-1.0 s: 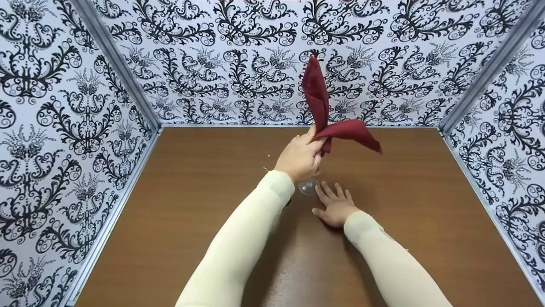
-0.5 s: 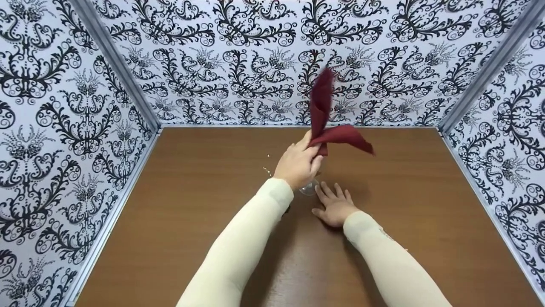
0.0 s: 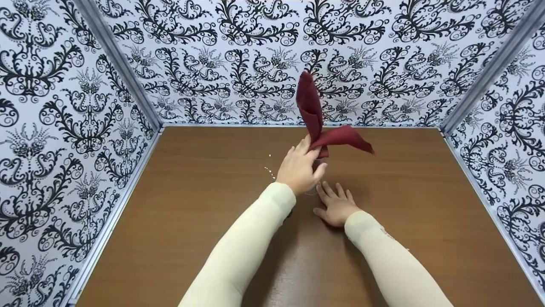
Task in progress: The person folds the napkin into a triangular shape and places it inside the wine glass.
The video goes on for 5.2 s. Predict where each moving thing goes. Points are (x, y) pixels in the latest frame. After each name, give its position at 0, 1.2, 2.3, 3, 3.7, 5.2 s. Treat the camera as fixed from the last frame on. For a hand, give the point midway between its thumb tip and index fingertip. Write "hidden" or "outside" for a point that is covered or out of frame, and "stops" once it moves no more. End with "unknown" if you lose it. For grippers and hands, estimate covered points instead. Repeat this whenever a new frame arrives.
dark red cloth napkin: (319, 140) (316, 142) (315, 141) (316, 141) (315, 145) (313, 150)
left hand: (326, 156) (324, 159) (325, 159) (321, 159) (298, 135) (295, 144)

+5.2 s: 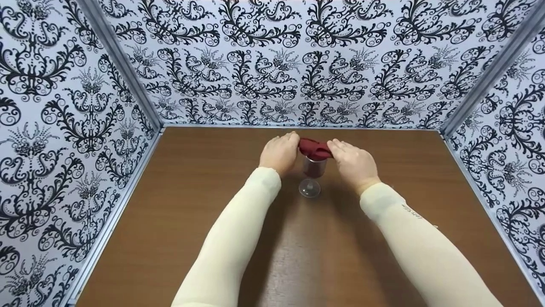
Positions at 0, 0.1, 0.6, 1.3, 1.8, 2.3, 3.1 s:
left hand: (296, 145) (294, 146) (292, 150) (292, 152) (292, 155) stops
right hand: (334, 148) (334, 148) (335, 151) (337, 154) (338, 155) (340, 156) (339, 159)

